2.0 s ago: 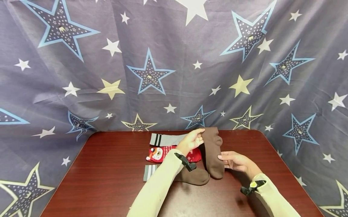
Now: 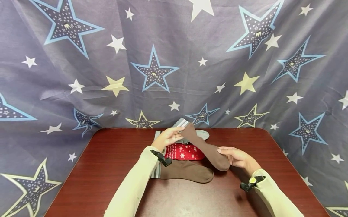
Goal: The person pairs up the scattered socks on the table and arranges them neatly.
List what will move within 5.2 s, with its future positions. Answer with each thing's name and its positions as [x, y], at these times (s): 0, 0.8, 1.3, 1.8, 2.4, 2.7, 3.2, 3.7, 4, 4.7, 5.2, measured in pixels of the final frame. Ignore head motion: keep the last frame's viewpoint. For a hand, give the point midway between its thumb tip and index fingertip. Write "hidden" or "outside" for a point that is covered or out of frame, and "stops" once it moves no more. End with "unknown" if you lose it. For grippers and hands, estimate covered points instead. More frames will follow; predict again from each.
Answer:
brown sock with striped cuff: [202, 145] [196, 147] [194, 146] [190, 146] [187, 141] [184, 139] [181, 141] [178, 147] [178, 152] [178, 161] [179, 163]
left hand: [178, 128] [168, 132] [164, 133] [161, 129] [156, 129] [152, 131] [149, 135] [145, 141] [144, 145] [145, 153] [144, 158]
right hand: [213, 150] [210, 151] [209, 150] [209, 149] [210, 144] [208, 141] [205, 139] [202, 143] [202, 147] [201, 156] [202, 158]

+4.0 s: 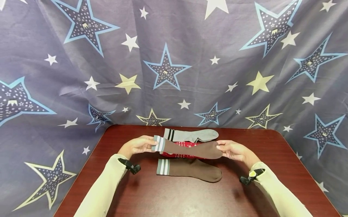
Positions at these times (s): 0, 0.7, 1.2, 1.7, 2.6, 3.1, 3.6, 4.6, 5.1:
brown sock with striped cuff: [188, 151] [187, 159] [188, 161] [190, 162] [189, 165] stops
left hand: [154, 142] [154, 150] [153, 154] [154, 157] [154, 160] [154, 161] [154, 162] [156, 159] [156, 162]
right hand: [212, 146] [210, 155] [211, 157] [213, 161] [213, 168] [213, 169] [213, 170] [214, 167] [218, 169]

